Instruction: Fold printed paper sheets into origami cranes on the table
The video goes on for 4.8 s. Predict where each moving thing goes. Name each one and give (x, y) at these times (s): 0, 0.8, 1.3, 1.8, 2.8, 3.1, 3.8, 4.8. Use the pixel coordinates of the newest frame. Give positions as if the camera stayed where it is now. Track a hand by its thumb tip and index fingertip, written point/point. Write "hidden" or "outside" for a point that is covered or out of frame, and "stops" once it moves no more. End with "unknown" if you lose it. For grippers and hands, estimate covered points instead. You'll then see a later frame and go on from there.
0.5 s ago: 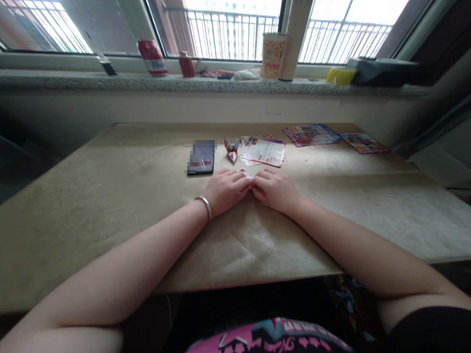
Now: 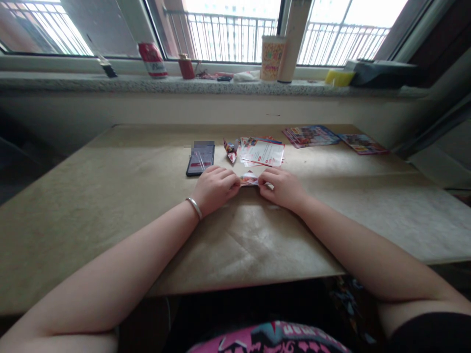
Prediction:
colorful printed paper sheet: (249, 179) (261, 175) (252, 179) (250, 179) (249, 182) (249, 182) (248, 181) (248, 192)
left hand: (239, 183)/(236, 187) (229, 181)/(226, 184) (239, 186)/(235, 184) (234, 185)/(231, 187) (239, 190)/(239, 177) (239, 191)/(244, 174) (240, 192)/(240, 163) (244, 184)/(240, 189)
right hand: (263, 185)/(261, 188) (279, 180)/(278, 181) (269, 186)/(267, 188) (279, 182)/(277, 182) (265, 188)/(262, 179) (264, 188)/(259, 180) (265, 180)/(258, 175) (262, 180)/(264, 183)

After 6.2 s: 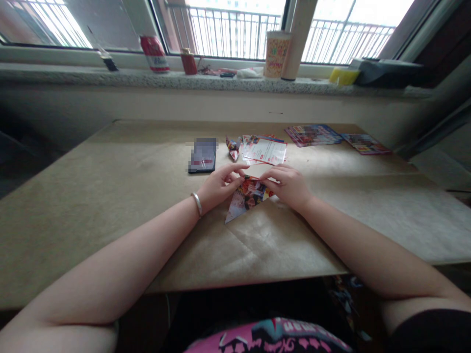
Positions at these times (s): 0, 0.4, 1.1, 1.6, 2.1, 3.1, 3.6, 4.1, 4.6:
colorful printed paper sheet: (249, 195) (250, 195) (253, 184) (253, 186) (253, 201) (257, 197) (260, 197) (254, 190) (253, 191)
left hand: (244, 179)/(248, 169) (245, 183)/(249, 176) (244, 183)/(239, 183) (241, 179)/(245, 189) (244, 201)/(251, 196) (248, 199)/(256, 200) (249, 210)/(260, 196) (246, 206)/(252, 189) (244, 209)/(247, 191)
right hand: (263, 180)/(260, 183) (263, 180)/(260, 184) (265, 178)/(263, 181) (261, 187)/(256, 191) (261, 200)/(257, 201) (264, 188)/(260, 183) (267, 185)/(262, 181) (265, 196)/(256, 191) (270, 204)/(254, 192)

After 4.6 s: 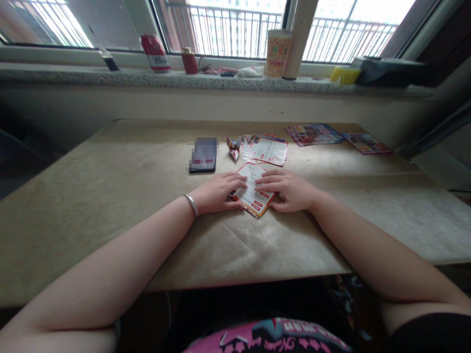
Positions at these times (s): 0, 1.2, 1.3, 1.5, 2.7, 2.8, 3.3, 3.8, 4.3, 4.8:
colorful printed paper sheet: (253, 190) (253, 183) (253, 183) (253, 182) (253, 183) (253, 183) (253, 182) (254, 182) (254, 182) (251, 180)
left hand: (245, 208)/(247, 190) (239, 191)/(237, 193) (239, 190)/(237, 191) (240, 185)/(241, 179) (243, 194)/(249, 186) (243, 193)/(249, 185) (248, 191)/(250, 181) (250, 192)/(252, 182) (250, 193)/(251, 179) (239, 188)/(241, 177)
right hand: (271, 204)/(255, 192) (269, 192)/(267, 197) (268, 190)/(267, 195) (266, 185)/(271, 191) (265, 195)/(259, 188) (266, 194)/(259, 187) (263, 187)/(258, 182) (263, 187)/(259, 184) (262, 191)/(258, 182) (266, 190)/(260, 184)

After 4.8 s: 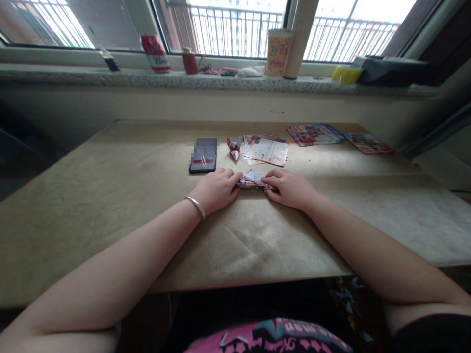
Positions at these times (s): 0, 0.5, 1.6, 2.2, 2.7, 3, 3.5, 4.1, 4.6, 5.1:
left hand: (239, 188)/(242, 178) (231, 180)/(234, 171) (243, 178)/(243, 170) (243, 180)/(250, 166) (246, 177)/(246, 179) (240, 172)/(242, 170) (241, 171)/(242, 171) (244, 171)/(246, 173) (244, 172)/(247, 174) (243, 170)/(240, 168)
right hand: (267, 191)/(261, 185) (267, 189)/(260, 180) (261, 184)/(255, 173) (262, 178)/(259, 173) (261, 178)/(260, 174) (262, 182)/(255, 172) (261, 181)/(255, 176) (258, 184)/(253, 181) (256, 185)/(254, 179) (250, 175)/(248, 170)

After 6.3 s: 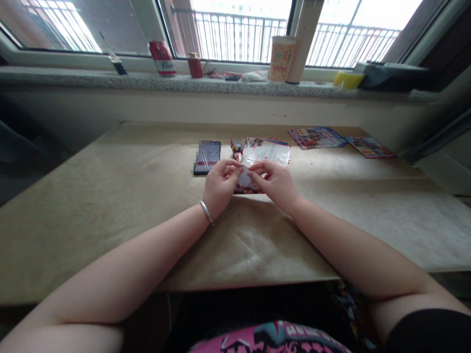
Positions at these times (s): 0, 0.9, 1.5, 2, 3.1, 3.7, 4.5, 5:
colorful printed paper sheet: (247, 182) (251, 186) (258, 190) (265, 189) (265, 186) (265, 187) (261, 183) (259, 178)
left hand: (246, 169)/(240, 169) (248, 172)/(245, 171) (248, 180)/(248, 167) (259, 190)/(258, 187) (256, 201)/(262, 190) (253, 202)/(263, 194) (253, 205)/(261, 194) (253, 202)/(258, 190)
right hand: (249, 174)/(250, 171) (248, 171)/(249, 172) (253, 172)/(257, 176) (258, 176)/(261, 180) (262, 173)/(261, 176) (262, 173)/(262, 176) (270, 197)/(262, 199) (266, 189)/(261, 190)

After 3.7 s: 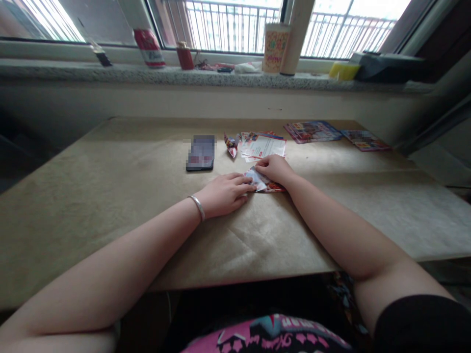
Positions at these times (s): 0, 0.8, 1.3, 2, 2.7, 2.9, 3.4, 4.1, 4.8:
colorful printed paper sheet: (260, 182) (255, 179) (253, 173) (253, 172) (255, 173) (256, 173) (258, 175) (257, 175) (254, 172)
right hand: (257, 169)/(256, 171) (264, 193)/(257, 195) (261, 185)/(256, 186) (262, 185)/(255, 186) (270, 185)/(262, 188) (275, 184)/(267, 187) (289, 182)/(282, 186) (282, 175)/(275, 176) (264, 184)/(256, 186)

